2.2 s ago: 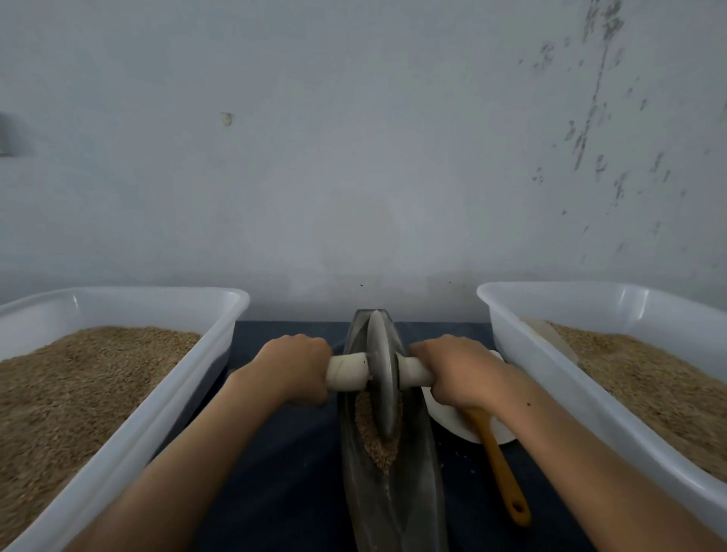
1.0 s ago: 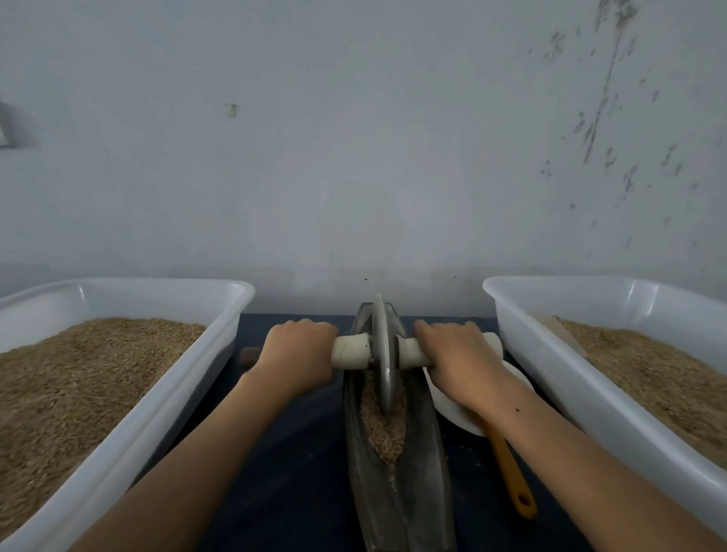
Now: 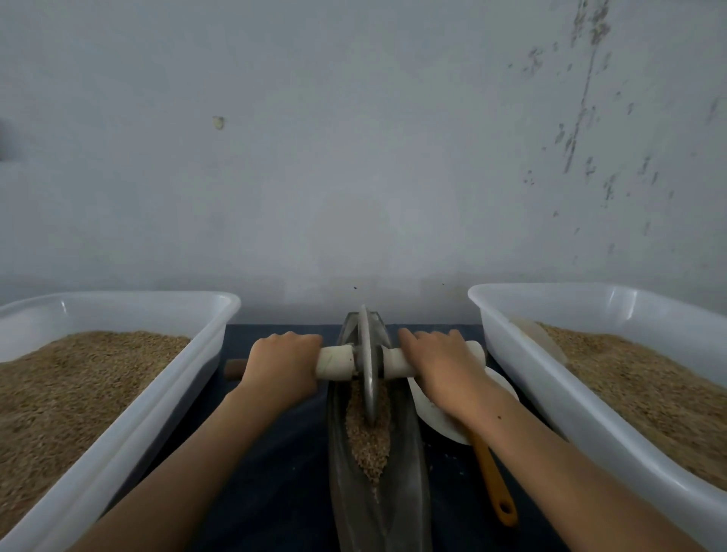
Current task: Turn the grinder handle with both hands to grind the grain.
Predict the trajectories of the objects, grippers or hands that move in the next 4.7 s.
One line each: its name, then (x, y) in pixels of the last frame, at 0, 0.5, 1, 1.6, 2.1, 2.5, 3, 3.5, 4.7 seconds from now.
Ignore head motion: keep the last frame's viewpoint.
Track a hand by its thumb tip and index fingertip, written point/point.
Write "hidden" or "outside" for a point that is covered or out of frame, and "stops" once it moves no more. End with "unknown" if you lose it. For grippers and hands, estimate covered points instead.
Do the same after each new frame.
metal grinding wheel with handles: (368, 362) (371, 375) (372, 377) (373, 364) (372, 365) (371, 378) (369, 363) (375, 379) (374, 370)
left hand: (321, 364)/(319, 348) (313, 392)/(313, 365) (309, 402)/(312, 370) (323, 369)/(322, 351) (319, 371)/(319, 354) (312, 403)/(314, 376) (322, 368)/(323, 350) (313, 400)/(314, 368) (314, 380)/(317, 358)
right hand: (421, 358)/(402, 341) (426, 381)/(406, 364) (423, 389)/(403, 368) (421, 371)/(408, 357) (420, 367)/(404, 356) (424, 382)/(405, 368) (417, 364)/(402, 350) (424, 388)/(408, 374) (423, 378)/(407, 365)

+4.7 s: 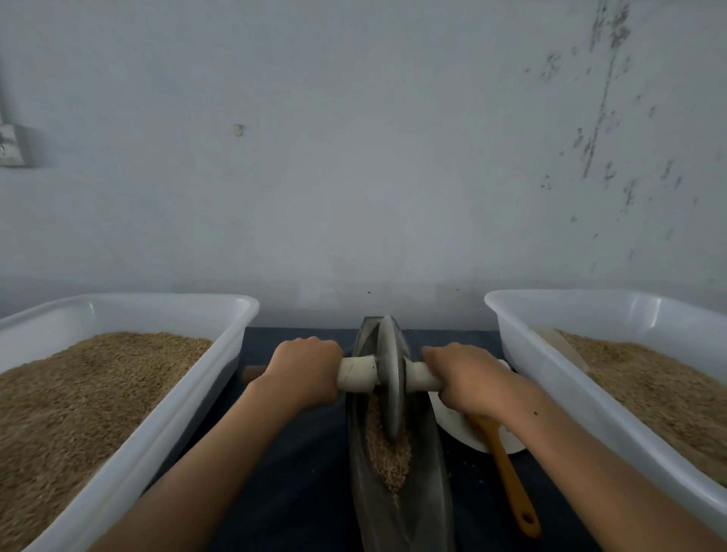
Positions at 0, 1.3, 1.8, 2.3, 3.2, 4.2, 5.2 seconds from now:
left hand: (332, 383)/(335, 362) (336, 369)/(339, 351) (329, 411)/(330, 379) (334, 382)/(337, 360) (326, 416)/(329, 387) (331, 393)/(330, 369) (338, 373)/(338, 355)
right hand: (441, 383)/(425, 370) (440, 371)/(428, 362) (446, 399)/(426, 383) (441, 382)/(427, 369) (445, 397)/(428, 384) (441, 382)/(425, 370) (435, 366)/(420, 355)

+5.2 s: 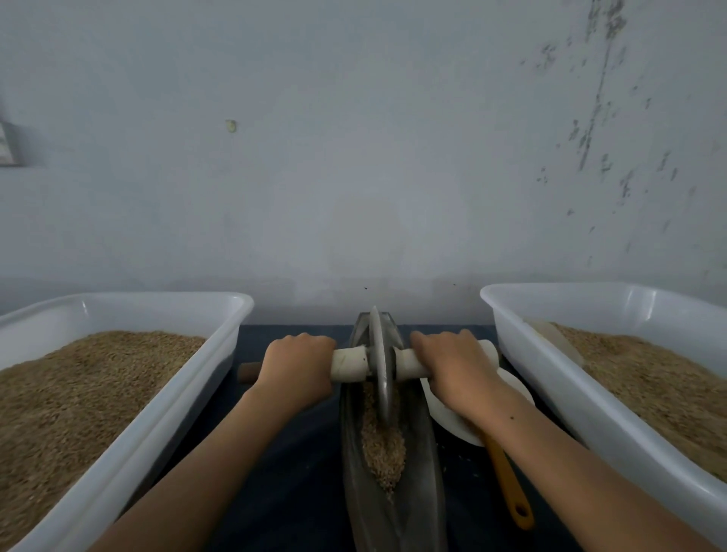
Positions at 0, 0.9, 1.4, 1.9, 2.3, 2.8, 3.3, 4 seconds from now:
metal grinding wheel with handles: (381, 363) (383, 375) (382, 361) (386, 379) (385, 365) (383, 363) (383, 381) (384, 381)
left hand: (333, 370)/(332, 351) (327, 390)/(330, 365) (332, 364)/(334, 350) (324, 403)/(329, 374) (331, 367)/(335, 350) (328, 366)/(331, 349) (321, 411)/(324, 379) (319, 414)/(321, 388)
right hand: (430, 362)/(415, 350) (436, 376)/(420, 363) (428, 359)/(414, 349) (438, 386)/(417, 369) (433, 369)/(420, 358) (431, 366)/(417, 353) (438, 386)/(418, 368) (436, 386)/(421, 374)

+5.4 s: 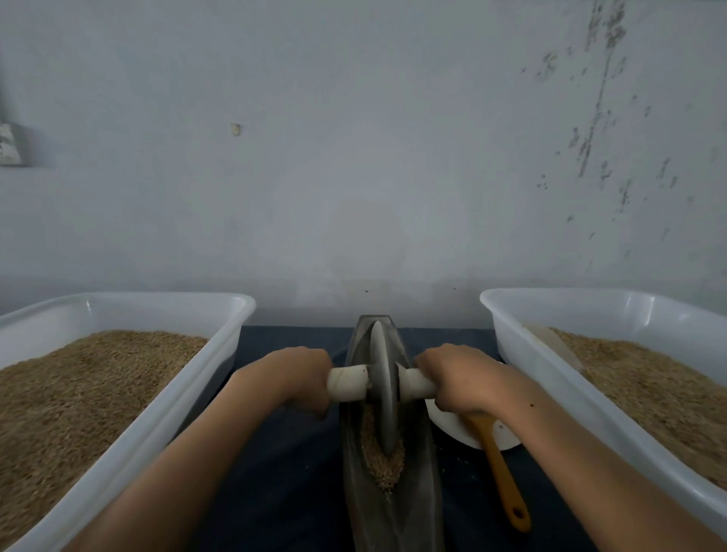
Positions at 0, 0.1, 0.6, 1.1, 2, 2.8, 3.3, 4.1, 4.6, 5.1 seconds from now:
metal grinding wheel with handles: (384, 384) (382, 381) (381, 372) (383, 362) (382, 370) (380, 373) (383, 361) (379, 365) (382, 374) (383, 380)
left hand: (319, 412)/(323, 383) (319, 409)/(323, 382) (328, 387)/(330, 363) (332, 363)/(333, 348) (327, 382)/(327, 359) (323, 390)/(325, 365) (332, 368)/(334, 351) (330, 373)/(333, 357) (325, 394)/(328, 368) (321, 408)/(326, 377)
right hand: (436, 385)/(421, 370) (435, 382)/(420, 367) (431, 374)/(415, 355) (429, 364)/(414, 349) (434, 375)/(416, 357) (433, 374)/(416, 355) (430, 359)/(415, 349) (427, 364)/(412, 348) (434, 374)/(416, 362) (436, 382)/(418, 368)

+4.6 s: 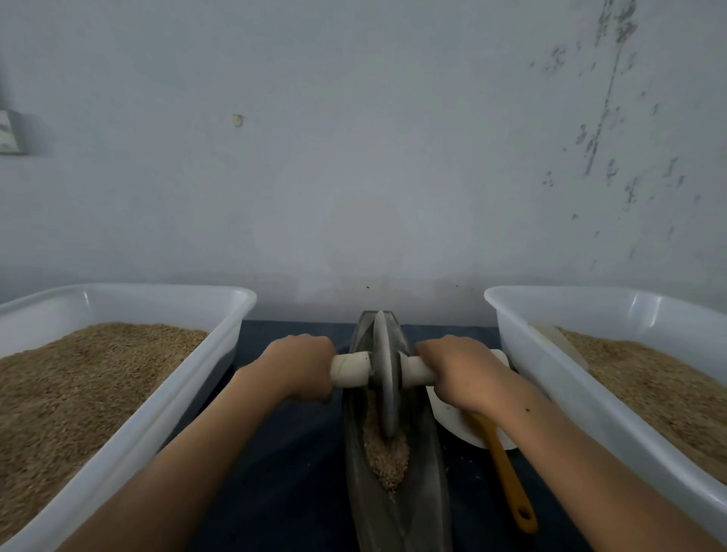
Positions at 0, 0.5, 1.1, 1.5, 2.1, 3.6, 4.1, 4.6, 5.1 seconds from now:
left hand: (327, 391)/(330, 364) (322, 404)/(328, 373) (326, 384)/(331, 358) (329, 383)/(331, 357) (322, 405)/(325, 376) (324, 399)/(326, 369) (326, 390)/(327, 363) (334, 360)/(335, 345) (326, 392)/(328, 366)
right hand: (438, 372)/(420, 359) (440, 380)/(422, 365) (436, 370)/(419, 355) (435, 367)/(416, 352) (435, 376)/(419, 362) (438, 383)/(421, 368) (437, 379)/(423, 366) (435, 357)/(419, 341) (438, 377)/(418, 361)

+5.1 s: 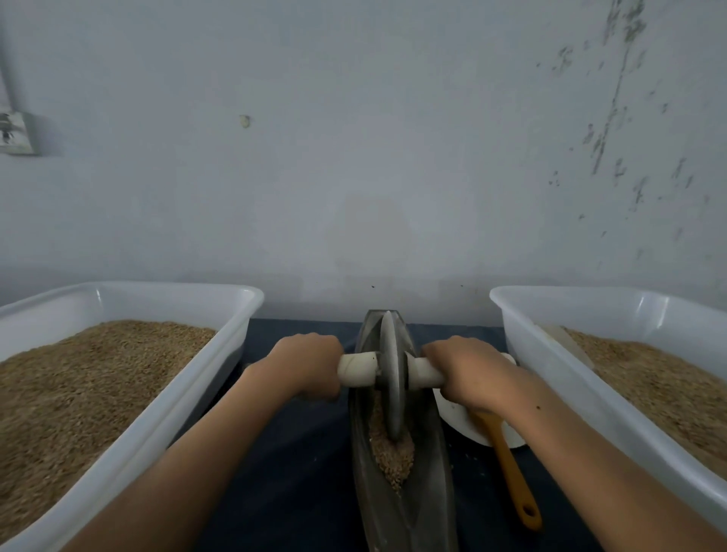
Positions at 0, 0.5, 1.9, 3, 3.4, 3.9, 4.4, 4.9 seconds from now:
metal grinding wheel with handles: (392, 371) (394, 371) (392, 373) (393, 362) (391, 373) (395, 356) (391, 367) (393, 378)
left hand: (332, 389)/(334, 363) (336, 387)/(337, 362) (331, 394)/(331, 370) (336, 368)/(338, 350) (331, 397)/(332, 371) (343, 351)/(346, 336) (337, 381)/(342, 360) (332, 403)/(334, 379)
right hand: (443, 375)/(423, 359) (445, 379)/(425, 366) (445, 380)/(429, 369) (443, 366)/(430, 355) (447, 380)/(432, 369) (442, 360)/(431, 351) (443, 370)/(428, 359) (446, 388)/(431, 377)

